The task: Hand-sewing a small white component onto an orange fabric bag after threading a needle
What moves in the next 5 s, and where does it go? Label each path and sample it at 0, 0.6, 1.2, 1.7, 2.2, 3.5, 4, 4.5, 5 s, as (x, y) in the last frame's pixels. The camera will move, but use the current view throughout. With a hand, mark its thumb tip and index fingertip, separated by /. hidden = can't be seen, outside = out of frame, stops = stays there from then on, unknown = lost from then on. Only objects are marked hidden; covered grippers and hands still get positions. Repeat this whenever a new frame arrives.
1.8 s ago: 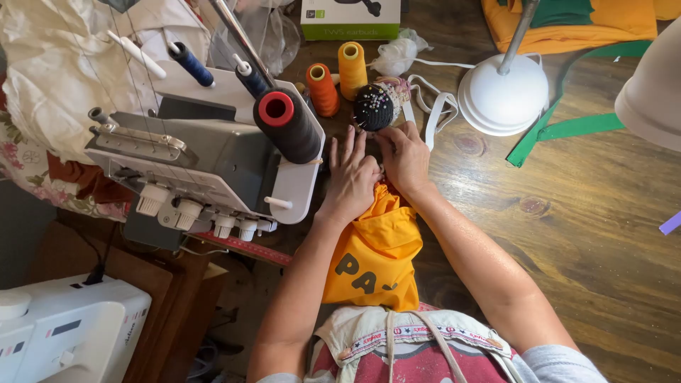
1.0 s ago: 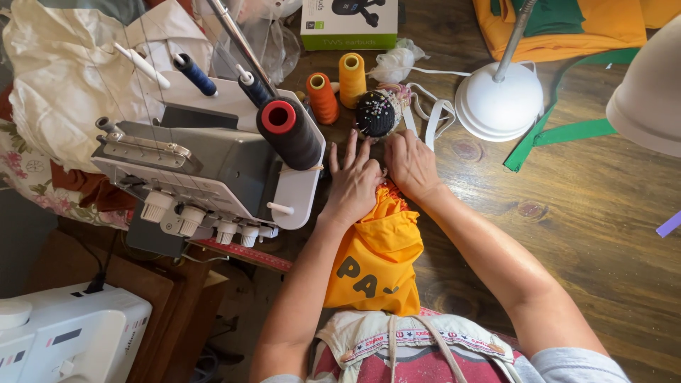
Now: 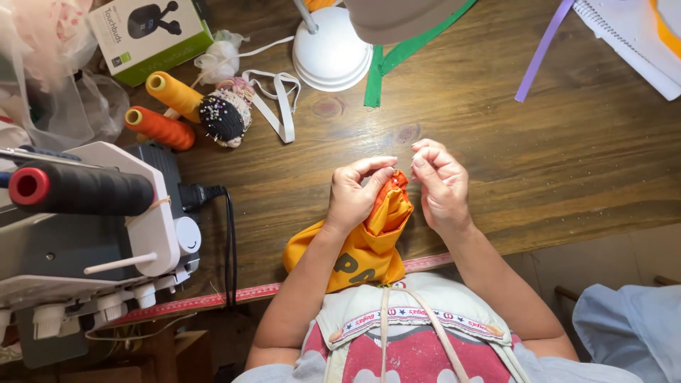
orange fabric bag: (364, 247) (360, 248) (359, 246) (360, 246) (360, 245) (350, 245) (351, 246) stops
sewing needle: hidden hidden hidden (423, 146) hidden hidden hidden (416, 169) (398, 176)
left hand: (391, 169)/(396, 162) (374, 166)/(376, 165) (369, 169)/(372, 167) (374, 172)/(376, 170) (387, 177)/(388, 171) (375, 181)/(362, 157) (384, 180)/(370, 157) (387, 181)/(367, 174) (393, 187)/(382, 163)
right hand: (416, 159)/(415, 170) (405, 161)/(403, 169) (479, 269)/(466, 268) (425, 133)/(424, 133) (390, 179)/(389, 173) (385, 190)/(381, 185) (391, 184)/(378, 188) (433, 167)/(431, 172) (406, 170)/(406, 175)

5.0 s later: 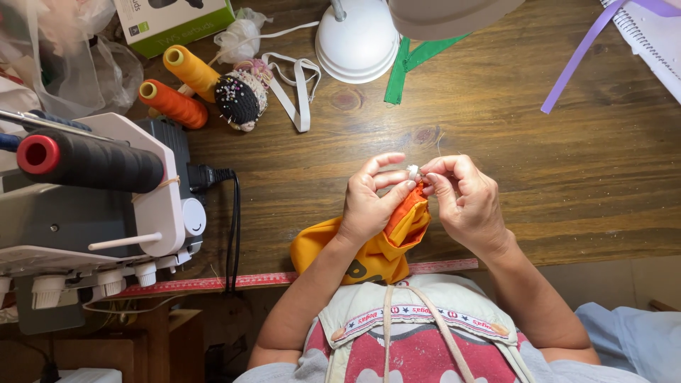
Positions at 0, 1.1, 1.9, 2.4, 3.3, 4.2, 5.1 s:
orange fabric bag: (373, 248) (374, 251) (379, 250) (380, 251) (344, 231) stops
sewing needle: (422, 176) hidden hidden hidden hidden hidden (464, 163)
left hand: (415, 186)/(405, 160) (414, 184)/(417, 174) (420, 196)/(405, 171) (414, 196)/(399, 186) (434, 271)/(459, 251) (243, 339)/(231, 356) (192, 70)/(176, 50)
right hand: (433, 170)/(431, 175) (414, 191)/(412, 190) (420, 163)/(422, 167) (415, 175)/(420, 175) (444, 192)/(452, 191) (469, 165)/(475, 162) (478, 163)/(487, 161)

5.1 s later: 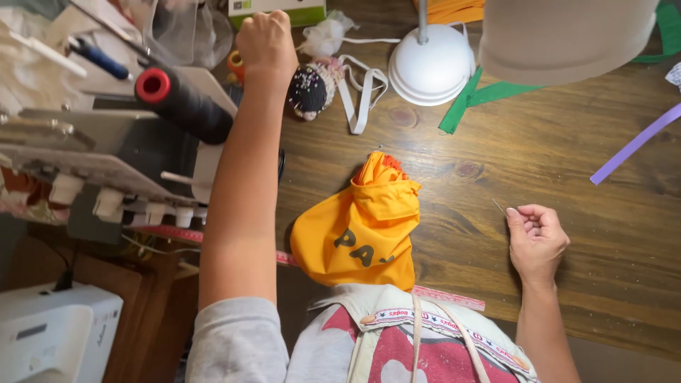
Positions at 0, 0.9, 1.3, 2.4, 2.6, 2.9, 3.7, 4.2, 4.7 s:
yellow thread cone: hidden (479, 165) (459, 177) (470, 175) stops
length of yellow thread: hidden hidden hidden hidden (501, 171) (470, 155) (476, 210) (483, 227) (453, 224)
left hand: (278, 51)/(271, 30) (483, 188)/(473, 148) (446, 141)/(442, 149) (521, 150)/(519, 152) (495, 168)/(480, 160) (441, 165)/(412, 164) (457, 243)/(464, 238) (458, 276)/(461, 272) (438, 258)/(445, 253)
right hand: (512, 210)/(522, 211) (454, 185)/(484, 159) (439, 194)/(464, 164) (489, 166)/(494, 163) (493, 185)/(499, 185) (490, 125)/(489, 129) (491, 185)/(495, 179) (483, 257)/(487, 242) (483, 249)/(483, 229)

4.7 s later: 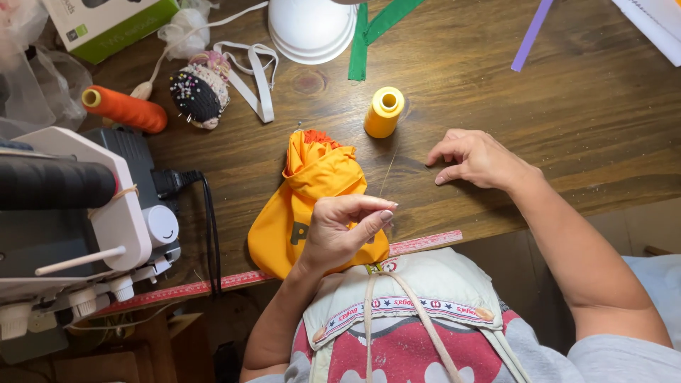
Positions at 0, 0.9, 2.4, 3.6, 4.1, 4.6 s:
sewing needle: hidden hidden (396, 181) (394, 175) (392, 178) (436, 136)
length of yellow thread: (387, 176) (387, 171) (391, 167) (392, 166) (388, 167) (407, 152)
left hand: (387, 216)/(391, 207) (394, 205)/(397, 196) (387, 184)/(395, 171) (382, 183)/(392, 167) (380, 186)/(395, 172) (376, 170)/(374, 169)
right hand: (437, 181)/(430, 161) (435, 178)/(432, 162) (403, 177)/(399, 182) (398, 173)/(399, 178) (391, 177)/(399, 178) (442, 133)/(448, 135)

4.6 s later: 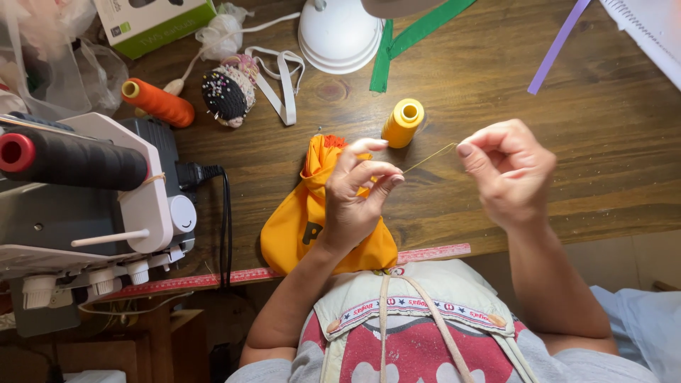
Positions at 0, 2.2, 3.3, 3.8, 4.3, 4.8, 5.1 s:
sewing needle: (456, 146) hidden (502, 99) stops
thread snips on a cord: hidden hidden (396, 274) (465, 138) (440, 109) (447, 129) (457, 131)
length of yellow thread: (428, 159) (512, 20) hidden hidden hidden hidden hidden
left hand: (398, 172)/(396, 172) (431, 87)/(430, 80) (407, 49)/(415, 46) (407, 55)/(416, 50) (408, 59)/(418, 58) (416, 63)/(423, 70) (409, 69)/(418, 73)

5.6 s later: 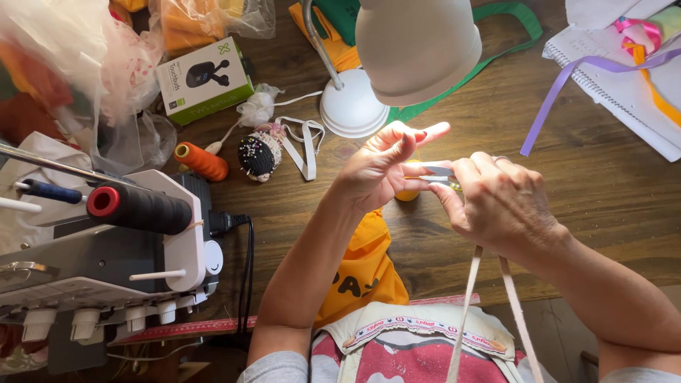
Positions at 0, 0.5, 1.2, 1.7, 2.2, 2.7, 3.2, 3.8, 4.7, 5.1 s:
thread snips on a cord: (442, 178) (436, 174) (454, 285) stops
length of yellow thread: hidden hidden hidden hidden hidden hidden (457, 187) (465, 200) (449, 192) (428, 186)
left hand: (409, 138)/(415, 143) (416, 132)/(421, 140) (419, 138)/(427, 147) (427, 143)/(434, 152) (451, 168)/(452, 171) (454, 168)/(454, 166) (432, 151)/(439, 161) (430, 157)/(439, 165) (426, 149)/(438, 158) (415, 141)/(425, 150)
right hand: (431, 186)/(464, 182) (429, 184)/(452, 178) (486, 334)/(458, 304) (425, 183)/(435, 160) (472, 173)/(473, 164) (453, 170)/(456, 172) (451, 186)/(470, 189) (455, 207)/(482, 212) (437, 212)/(444, 190) (434, 199)/(430, 196)

